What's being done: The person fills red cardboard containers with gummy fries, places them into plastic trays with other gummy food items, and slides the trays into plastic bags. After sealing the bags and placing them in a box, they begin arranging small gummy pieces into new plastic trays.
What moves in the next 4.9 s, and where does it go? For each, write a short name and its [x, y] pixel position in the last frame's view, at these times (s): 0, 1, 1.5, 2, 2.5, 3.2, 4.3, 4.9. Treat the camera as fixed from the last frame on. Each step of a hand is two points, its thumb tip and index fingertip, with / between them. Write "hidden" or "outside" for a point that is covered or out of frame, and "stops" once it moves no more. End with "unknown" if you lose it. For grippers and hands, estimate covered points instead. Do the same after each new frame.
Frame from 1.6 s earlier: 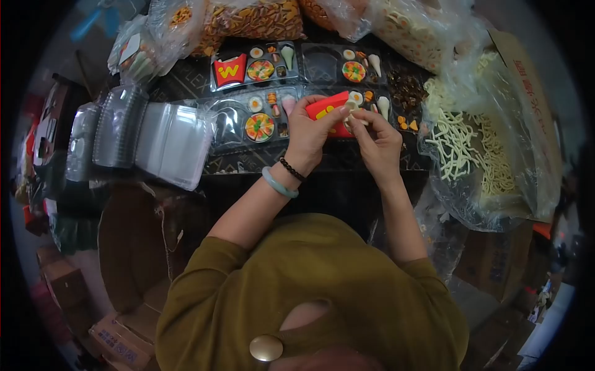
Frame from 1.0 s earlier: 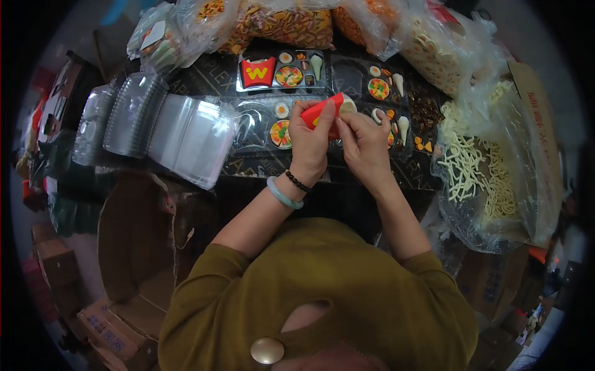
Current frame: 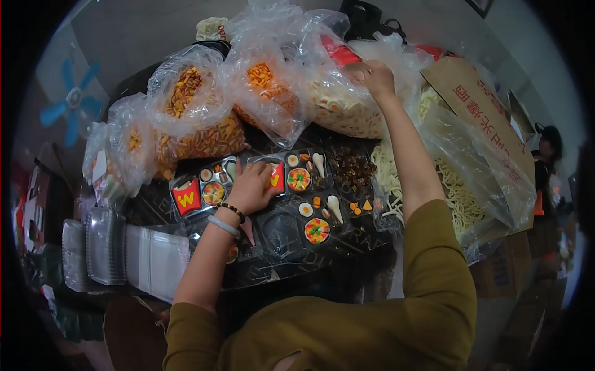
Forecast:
red cardboard fry container: [344, 56] [367, 137] [381, 208] [389, 199] [397, 192] [405, 194] [402, 193] [399, 200]
bunch of pale gummy fries: hidden hidden hidden [409, 186] [413, 192] [417, 188] [414, 189] [410, 201]
left hand: [278, 191]/[271, 167] [326, 183]/[304, 143] [383, 209]/[376, 196] [391, 202]/[384, 191] [404, 187]/[398, 179] [415, 189]/[404, 183] [412, 184]/[408, 181] [413, 198]/[398, 188]
right hand: [364, 66]/[365, 61] [384, 141]/[386, 134] [415, 176]/[422, 182] [406, 188]/[407, 189] [412, 198]/[407, 193] [409, 197]/[406, 193] [439, 185]/[438, 177] [409, 204]/[403, 201]

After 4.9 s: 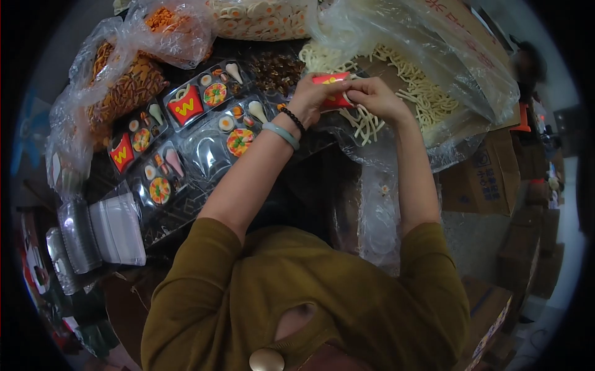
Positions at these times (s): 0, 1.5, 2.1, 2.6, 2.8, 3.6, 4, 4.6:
red cardboard fry container: [333, 90] [270, 111] [210, 152] [223, 156] [221, 155] [218, 154] [217, 155] [207, 156]
red cardboard fry container: hidden hidden hidden hidden hidden outside outside [258, 100]
bunch of pale gummy fries: [350, 91] [283, 93] [196, 137] [197, 138] stops
left hand: [347, 83]/[331, 78] [271, 103]/[255, 100] [210, 173]/[192, 156] [215, 174]/[203, 161] [215, 171]/[201, 153] [232, 174]/[206, 140] [232, 173]/[206, 139] [269, 125]/[237, 93]
right hand: [346, 93]/[341, 92] [279, 116]/[276, 111] [200, 148]/[201, 146] [188, 150]/[202, 146] [183, 144]/[192, 144] outside outside [274, 96]/[273, 89]

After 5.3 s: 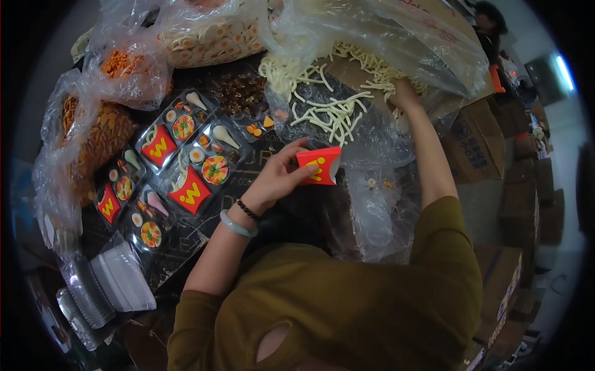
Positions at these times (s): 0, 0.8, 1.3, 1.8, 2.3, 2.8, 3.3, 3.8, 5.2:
red cardboard fry container: [318, 167] [300, 116] [309, 95] [306, 97] [299, 97] [291, 93] [291, 95] [281, 107] [140, 228]
bunch of pale gummy fries: hidden [327, 97] [327, 84] [321, 83] [321, 93] [314, 87] [311, 89] [300, 95] [143, 203]
left hand: [316, 165]/[313, 155] [298, 111]/[291, 107] [309, 92]/[299, 86] [310, 86]/[300, 84] [311, 86]/[298, 86] [300, 82]/[290, 81] [299, 82]/[297, 83] [283, 85]/[291, 85] [141, 216]/[139, 220]
right hand: [391, 98]/[387, 81] [335, 104]/[333, 94] [326, 92]/[324, 86] [320, 96]/[315, 94] [328, 76]/[324, 71] [368, 62]/[362, 64] [323, 90]/[313, 84] [310, 77]/[299, 75] [149, 215]/[141, 211]

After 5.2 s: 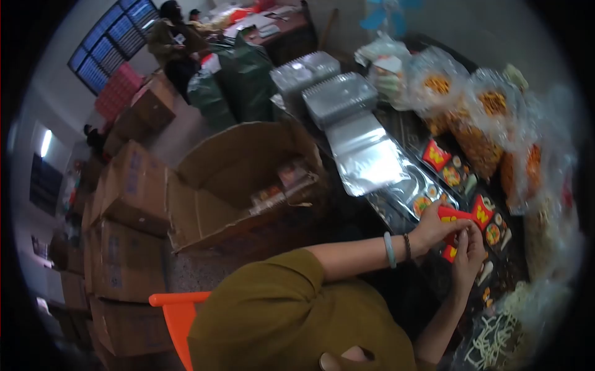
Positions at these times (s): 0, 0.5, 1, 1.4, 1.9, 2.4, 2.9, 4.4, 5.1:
red cardboard fry container: [451, 249] [451, 249] [451, 249] [451, 249] [451, 249] [457, 250] [458, 249] [459, 237] [459, 237]
red cardboard fry container: [454, 217] [363, 193] [393, 181] [407, 190] [408, 188] [403, 187] stops
bunch of pale gummy fries: [470, 223] [379, 196] [408, 174] stops
left hand: [464, 222]/[452, 210] [375, 188]/[365, 182] [386, 175]/[387, 169] [407, 198]/[411, 176] [408, 198]/[413, 177] [438, 266]/[455, 251] [445, 269]/[465, 255] [347, 101]/[340, 103] [349, 81]/[356, 74]
right hand: [465, 230]/[465, 219] [374, 211]/[375, 203] [400, 184]/[403, 185] [422, 185]/[419, 177] [422, 233]/[436, 222] [478, 237]/[484, 236] [506, 329]/[517, 328] [454, 203]/[463, 189] [468, 231]/[486, 211]

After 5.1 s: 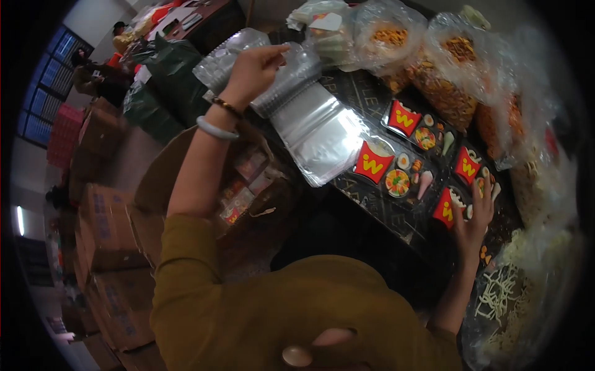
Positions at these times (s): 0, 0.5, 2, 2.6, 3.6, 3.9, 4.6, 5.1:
red cardboard fry container: [373, 163] [373, 163] [393, 167] [372, 179] [374, 178] [374, 178] [347, 185] [336, 159]
clear plastic tray of gummy foods: [394, 173] [391, 173] [410, 174] [391, 185] [392, 185] [393, 185] [369, 190] [357, 166]
clear plastic tray lid: [286, 74] [391, 168] [410, 176] [390, 187] [391, 186] [392, 186] [367, 191] [356, 166]
left hand: [280, 58]/[288, 47] [388, 141]/[390, 129] [331, 159]/[317, 163] [320, 164]/[337, 142] [318, 134]/[318, 138] [309, 163]/[333, 136] [306, 150]/[311, 138] [308, 172]/[335, 144]
right hand: [456, 202]/[474, 180] [393, 206]/[403, 153] [403, 201]/[409, 156] [385, 209]/[386, 166] unknown

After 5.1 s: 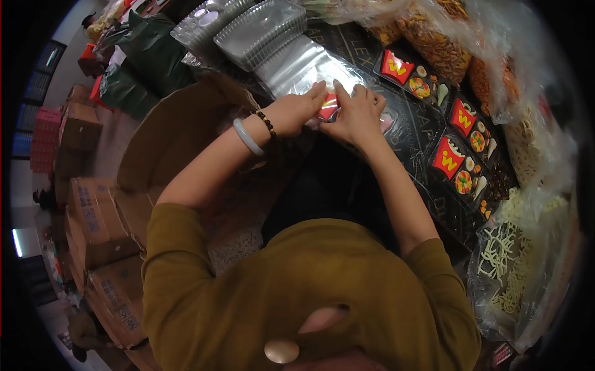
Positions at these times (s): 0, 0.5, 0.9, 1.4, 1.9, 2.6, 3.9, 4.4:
red cardboard fry container: [328, 106] [330, 98] [333, 101] [352, 150] [368, 201] [370, 197] stops
clear plastic tray of gummy foods: [351, 113] [359, 121] [351, 117] [365, 165] [379, 181] stops
clear plastic tray lid: [351, 111] [359, 119] [351, 116] [365, 161] [379, 179] stops
clear plastic sleeve bag: [307, 79] [311, 83] [333, 104] [371, 149] [386, 166] [389, 164] [384, 164] [389, 161]
left hand: [299, 121]/[327, 90] [316, 127]/[347, 99] [367, 165]/[394, 141] [327, 137]/[357, 124] [380, 112]/[383, 114] [380, 115]/[388, 114] [376, 119]/[383, 122] [375, 118]/[383, 121]
right hand: [321, 123]/[340, 83] [382, 136]/[411, 116] [389, 151]/[388, 147] [416, 170]/[424, 156] [442, 134]/[446, 130] [511, 127]/[505, 120] [408, 143]/[408, 139] [431, 140]/[435, 139]

